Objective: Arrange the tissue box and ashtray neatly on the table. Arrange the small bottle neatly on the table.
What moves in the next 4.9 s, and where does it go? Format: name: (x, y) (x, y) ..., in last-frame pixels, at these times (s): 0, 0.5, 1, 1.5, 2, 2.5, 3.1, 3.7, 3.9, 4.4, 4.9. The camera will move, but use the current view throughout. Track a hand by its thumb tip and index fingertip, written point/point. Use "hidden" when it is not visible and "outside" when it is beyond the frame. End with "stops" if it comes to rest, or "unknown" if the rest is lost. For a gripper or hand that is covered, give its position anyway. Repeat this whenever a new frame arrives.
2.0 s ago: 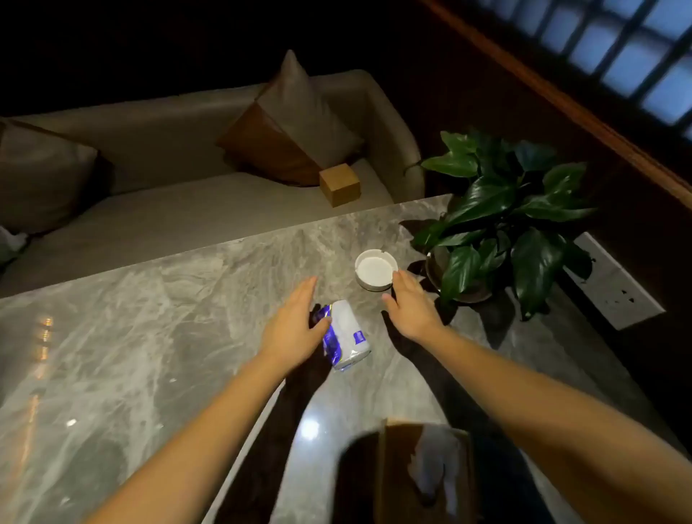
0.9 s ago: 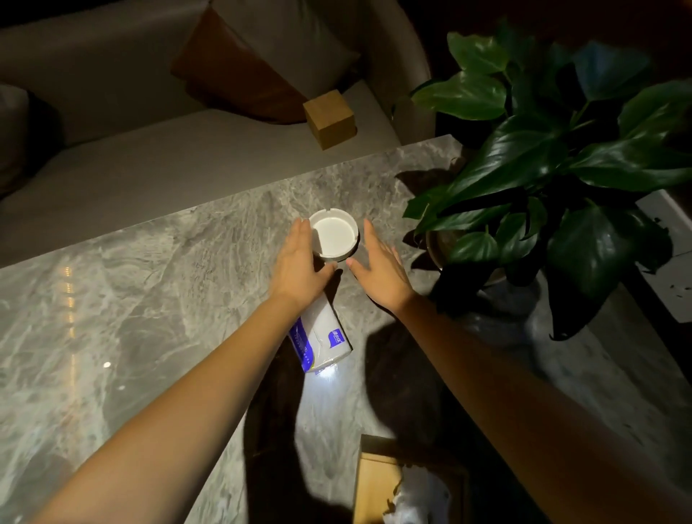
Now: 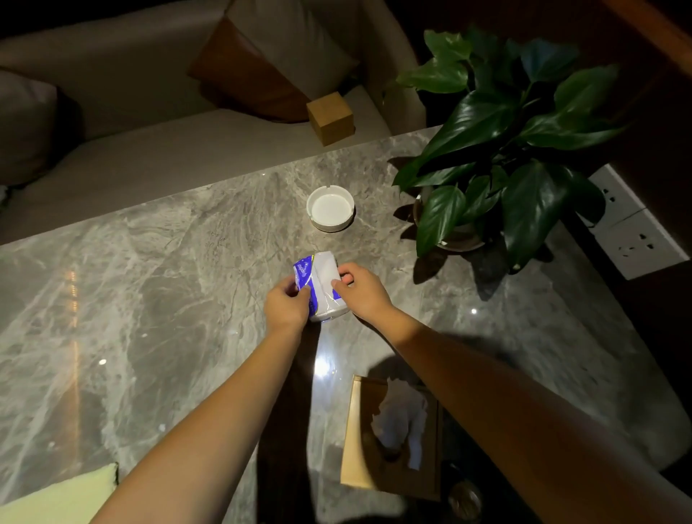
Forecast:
blue and white tissue pack: (321, 285) (361, 266) (369, 269) (373, 270) (362, 266) (370, 268) stops
small bottle with tan top: (465, 499) (465, 499) (465, 499) (465, 499) (465, 499) (465, 499) (468, 499) (472, 499) (487, 484) (528, 417) (537, 403)
left hand: (306, 291)/(306, 277) (345, 273)/(347, 255) (352, 277)/(348, 259) (359, 285)/(358, 264) (352, 282)/(350, 259) (370, 290)/(338, 275) outside (470, 498)/(468, 492) (487, 478)/(488, 476) (526, 403)/(533, 417) (526, 395)/(529, 402)
right hand: (331, 280)/(335, 274) (376, 260)/(380, 256) (385, 261)/(388, 258) (392, 263)/(394, 265) (379, 262)/(377, 253) (405, 278)/(406, 263) (462, 421)/(451, 415) (461, 448)/(458, 464) (474, 438)/(472, 459) (516, 376)/(502, 394) (526, 364)/(511, 379)

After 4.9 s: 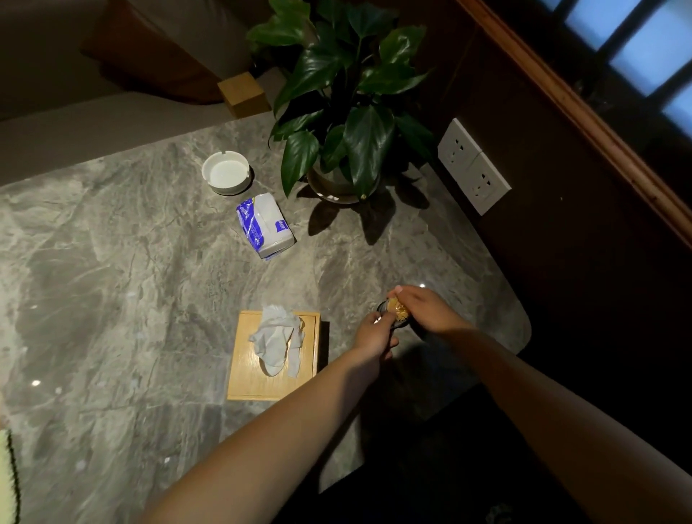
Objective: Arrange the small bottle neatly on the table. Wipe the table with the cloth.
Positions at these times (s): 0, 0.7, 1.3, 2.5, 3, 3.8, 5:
small bottle with tan top: (395, 311) (367, 327) (367, 327) hidden hidden hidden hidden
yellow folded cloth: (8, 481) (8, 481) (8, 481) outside outside outside outside
left hand: (393, 310)/(396, 316) (287, 254)/(266, 234) outside outside outside outside outside
right hand: (397, 288)/(385, 301) (300, 253)/(299, 232) (17, 333)/(20, 282) outside outside outside outside

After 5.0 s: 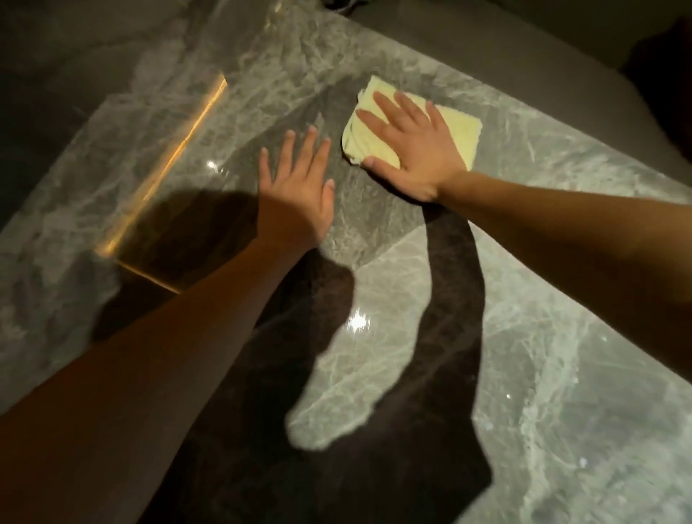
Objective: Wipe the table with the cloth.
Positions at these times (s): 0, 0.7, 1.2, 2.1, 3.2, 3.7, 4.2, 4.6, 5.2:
yellow folded cloth: (412, 132) (441, 509) (500, 414) (659, 309) outside outside outside outside (545, 516)
left hand: (329, 182)/(322, 143) (424, 254)/(425, 209) (463, 246)/(469, 205) (496, 239)/(497, 199) (529, 334)/(551, 299) (590, 327)/(605, 293) (603, 323)/(610, 284) (598, 323)/(610, 285) (532, 301)/(541, 263)
right hand: (366, 159)/(364, 112) outside/(374, 503) (461, 452)/(441, 398) (563, 314)/(564, 263) outside/(488, 520) (636, 378)/(640, 331) outside (643, 383)/(648, 335) outside/(485, 477)

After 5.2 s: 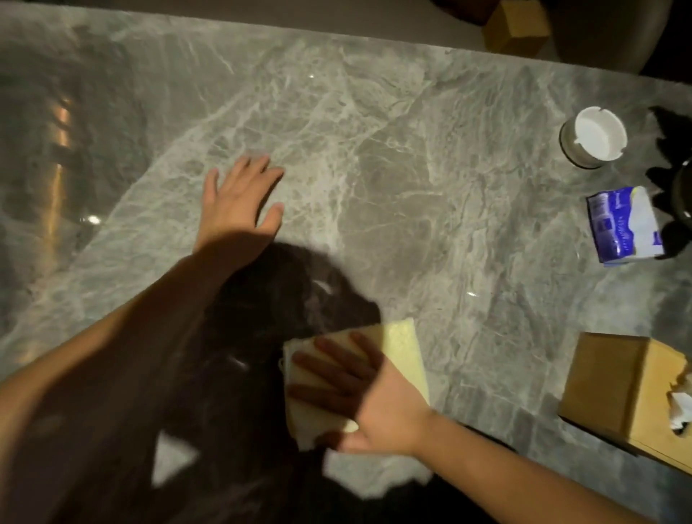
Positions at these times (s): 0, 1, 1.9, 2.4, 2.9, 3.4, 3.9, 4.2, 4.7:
yellow folded cloth: (356, 382) (305, 64) (254, 403) (218, 271) (177, 62) (152, 194) (154, 365) (55, 312) outside
left hand: (279, 204)/(278, 166) (234, 129)/(225, 93) (143, 265)/(127, 224) (111, 271)/(87, 225) (74, 255)/(33, 218) (31, 249)/(4, 215) outside outside outside
right hand: (318, 428)/(294, 378) (259, 81)/(259, 42) (218, 450)/(182, 404) (184, 304)/(159, 267) (130, 69)/(129, 38) (102, 223)/(92, 185) (116, 417)/(85, 383) (24, 364)/outside outside

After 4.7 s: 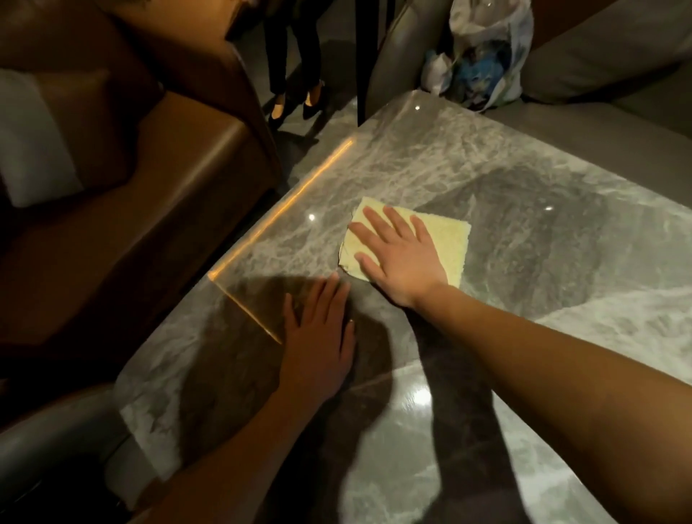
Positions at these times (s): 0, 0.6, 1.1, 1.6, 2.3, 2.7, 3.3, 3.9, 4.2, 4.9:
yellow folded cloth: (405, 247) (408, 284) outside (352, 393) (293, 301) (360, 505) outside outside (608, 431) (594, 406)
left hand: (350, 319)/(345, 281) (348, 314)/(339, 275) (290, 351)/(278, 309) (246, 353)/(240, 320) (240, 348)/(216, 314) (264, 362)/(243, 324) (538, 499)/(544, 443) (560, 480)/(547, 421) (567, 479)/(537, 405) (580, 492)/(539, 410)
right hand: (361, 253)/(355, 223) (363, 300)/(354, 264) outside/(359, 510) (312, 433)/(292, 381) (251, 338)/(240, 291) outside/(300, 491) outside outside (543, 418)/(548, 367) (539, 405)/(537, 354)

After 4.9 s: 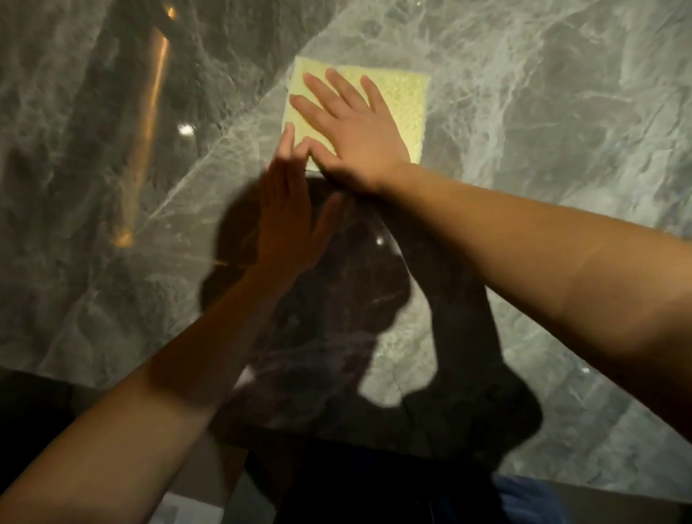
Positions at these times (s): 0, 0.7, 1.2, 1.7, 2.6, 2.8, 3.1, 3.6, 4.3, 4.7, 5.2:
yellow folded cloth: (356, 119) (488, 409) (564, 370) (661, 172) outside outside (590, 244) (541, 143) outside (534, 34) (415, 217)
left hand: (342, 186)/(304, 143) (474, 251)/(485, 203) (519, 239)/(541, 197) (589, 120)/(594, 80) (623, 57)/(613, 27) (625, 58)/(613, 25) (569, 97)/(578, 58) (456, 46)/(462, 10) (452, 56)/(456, 10) (448, 57)/(454, 11) (345, 79)/(344, 36)
right hand: (308, 141)/(298, 97) (444, 431)/(436, 383) (514, 374)/(526, 326) (611, 163)/(638, 121) (679, 21)/outside (642, 108)/(671, 61) (543, 243)/(557, 198) (488, 148)/(505, 93) outside (482, 45)/outside (437, 189)/(389, 171)

